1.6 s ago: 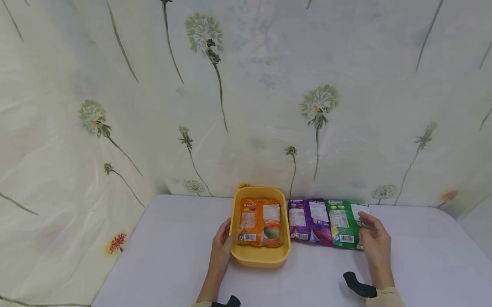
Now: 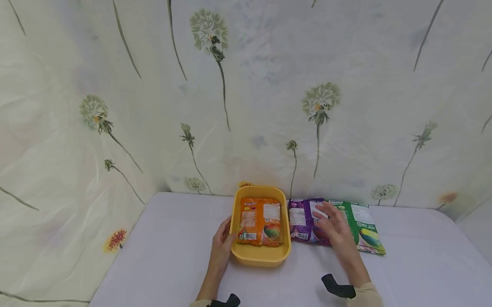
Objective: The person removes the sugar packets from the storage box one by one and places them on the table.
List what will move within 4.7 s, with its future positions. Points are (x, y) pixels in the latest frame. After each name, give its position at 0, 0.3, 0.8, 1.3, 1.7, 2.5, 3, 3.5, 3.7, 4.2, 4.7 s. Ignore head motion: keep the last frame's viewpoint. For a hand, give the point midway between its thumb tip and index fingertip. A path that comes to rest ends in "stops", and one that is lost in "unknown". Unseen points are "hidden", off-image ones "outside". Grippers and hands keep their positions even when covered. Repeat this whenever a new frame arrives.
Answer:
right hand: (327, 208) (321, 209) (311, 210) (300, 213) (290, 214) (277, 213) (273, 216) (272, 215) (272, 215) (270, 216) (268, 220)

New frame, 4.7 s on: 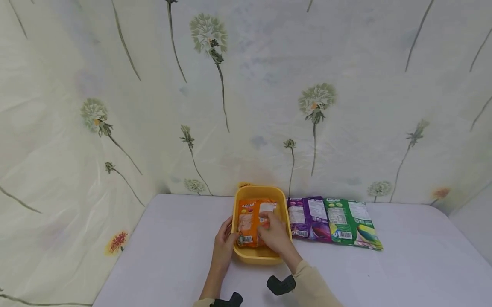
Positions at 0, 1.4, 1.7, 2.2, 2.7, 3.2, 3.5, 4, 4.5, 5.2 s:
orange candy packet: (258, 223) (258, 213) (260, 214) (269, 214) (274, 217) (280, 224) (285, 226) (294, 229) (302, 232) (318, 244)
right hand: (268, 218) (276, 205) (280, 205) (290, 207) (297, 211) (305, 214) (310, 218) (320, 221) (331, 226) (347, 237)

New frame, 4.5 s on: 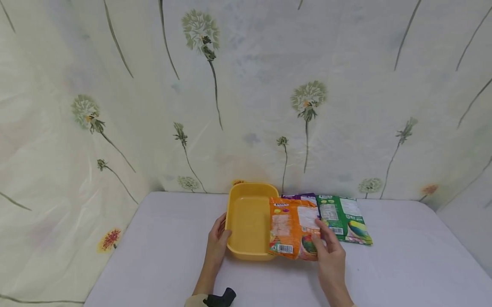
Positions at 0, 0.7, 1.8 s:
orange candy packet: (294, 229) (310, 240) (307, 256)
right hand: (322, 222) (338, 232) (333, 249)

